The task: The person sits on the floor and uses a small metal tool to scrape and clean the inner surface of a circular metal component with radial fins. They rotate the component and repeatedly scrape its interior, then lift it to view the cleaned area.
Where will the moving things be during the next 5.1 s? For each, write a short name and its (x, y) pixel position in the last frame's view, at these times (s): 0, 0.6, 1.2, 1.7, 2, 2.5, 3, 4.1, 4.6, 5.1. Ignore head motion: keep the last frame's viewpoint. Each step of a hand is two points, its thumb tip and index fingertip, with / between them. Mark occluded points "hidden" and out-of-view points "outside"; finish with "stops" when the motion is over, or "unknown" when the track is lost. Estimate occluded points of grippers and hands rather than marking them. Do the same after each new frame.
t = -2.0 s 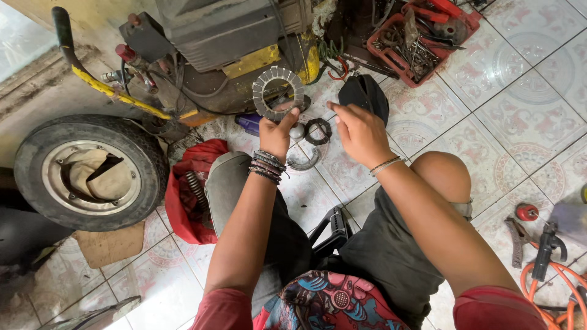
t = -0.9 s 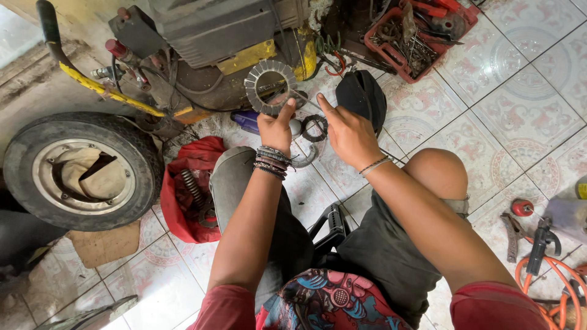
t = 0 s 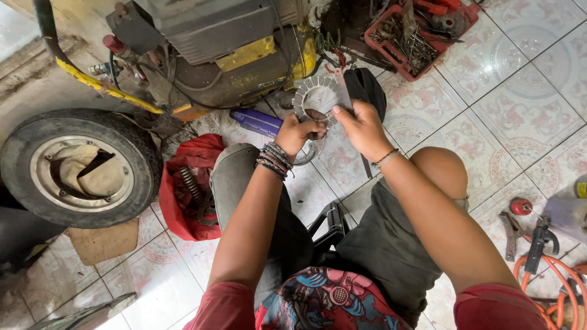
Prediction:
grooved metal clutch plate ring: (319, 102) (331, 76) (309, 73) (302, 73) (303, 73) (301, 72) (293, 71) (305, 84) (347, 113) (344, 114)
thin hacksaw blade: (354, 124) (350, 114) (340, 124) (331, 137) (328, 136) (327, 135) (324, 138) (365, 158) (370, 180) (369, 181)
left hand: (325, 125)/(326, 119) (322, 99)/(327, 108) (303, 99)/(310, 110) (298, 99)/(303, 109) (297, 99)/(304, 108) (295, 99)/(298, 113) (289, 95)/(294, 109) (301, 108)/(306, 123) (338, 133)/(342, 146) (333, 136)/(337, 148)
right hand: (335, 110)/(340, 123) (348, 86)/(339, 94) (335, 107)/(342, 79) (319, 116)/(314, 132) (317, 110)/(313, 132) (316, 109)/(311, 133) (311, 114)/(309, 133) (361, 133)/(365, 91) (360, 174)/(350, 141) (360, 178)/(345, 144)

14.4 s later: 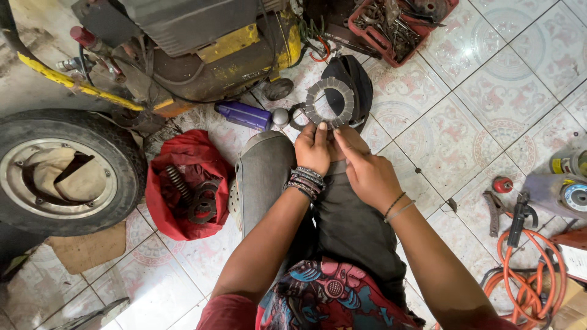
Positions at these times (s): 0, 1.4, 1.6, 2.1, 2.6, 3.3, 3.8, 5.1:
grooved metal clutch plate ring: (329, 103) (340, 98) (327, 94) (288, 88) (300, 96) (272, 96) (283, 94) (291, 97)
thin hacksaw blade: (360, 167) (370, 156) (360, 159) (335, 135) (347, 120) (359, 144) (360, 112) (381, 107)
left hand: (323, 126)/(325, 138) (323, 121)/(325, 136) (319, 120)/(325, 134) (292, 113)/(302, 120) (308, 115)/(313, 117) (284, 106)/(291, 103) (292, 104)/(300, 101) (294, 108)/(302, 108)
right hand: (352, 164)/(333, 132) (361, 144)/(356, 109) (343, 145)/(334, 110) (337, 101)/(343, 66) (324, 88)/(323, 95) (337, 112)/(323, 131) (339, 97)/(333, 116) (337, 103)/(350, 113)

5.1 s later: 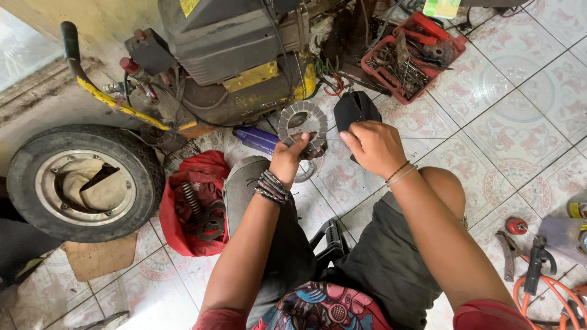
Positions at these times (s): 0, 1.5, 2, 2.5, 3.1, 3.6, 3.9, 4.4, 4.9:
thin hacksaw blade: (385, 139) (386, 139) (385, 138) (386, 138) (393, 137) (392, 137) (392, 137) (383, 137) (367, 146)
left hand: (305, 136)/(312, 136) (305, 137)/(310, 138) (304, 131)/(311, 133) (309, 134)/(315, 135) (303, 133)/(309, 135) (305, 134)/(311, 136) (297, 140)/(302, 142) (305, 138)/(310, 140) (306, 132)/(312, 130)
right hand: (344, 133)/(357, 143) (340, 134)/(352, 141) (340, 134)/(351, 140) (342, 133)/(353, 141) (350, 130)/(362, 142) (346, 131)/(359, 141) (346, 132)/(359, 142) (339, 135)/(351, 143) (350, 117)/(343, 138)

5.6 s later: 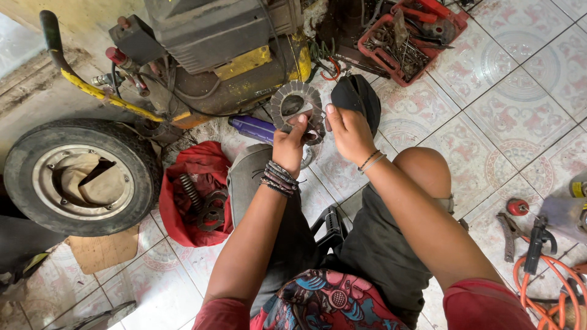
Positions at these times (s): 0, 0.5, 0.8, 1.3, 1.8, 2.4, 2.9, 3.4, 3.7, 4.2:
grooved metal clutch plate ring: (295, 106) (296, 105) (295, 106) (296, 107) (293, 107) (284, 104) (286, 105) (281, 106) (290, 108) (302, 115)
thin hacksaw blade: (339, 117) (337, 115) (338, 115) (338, 116) (335, 116) (356, 135) (359, 131) (357, 129) (393, 126) (362, 155)
left hand: (303, 117)/(310, 113) (304, 115)/(310, 110) (305, 116)/(311, 111) (303, 116)/(309, 112) (301, 116)/(308, 112) (294, 113)/(301, 108) (293, 114)/(300, 111) (288, 114)/(296, 110) (298, 117)/(305, 114) (313, 125)/(316, 122)
right hand: (332, 104)/(331, 129) (330, 100)/(328, 126) (330, 102)/(329, 128) (326, 100)/(325, 126) (321, 100)/(323, 127) (332, 108)/(335, 126) (340, 121)/(325, 102) (342, 119)/(323, 106) (388, 114)/(396, 88) (355, 150)/(335, 128)

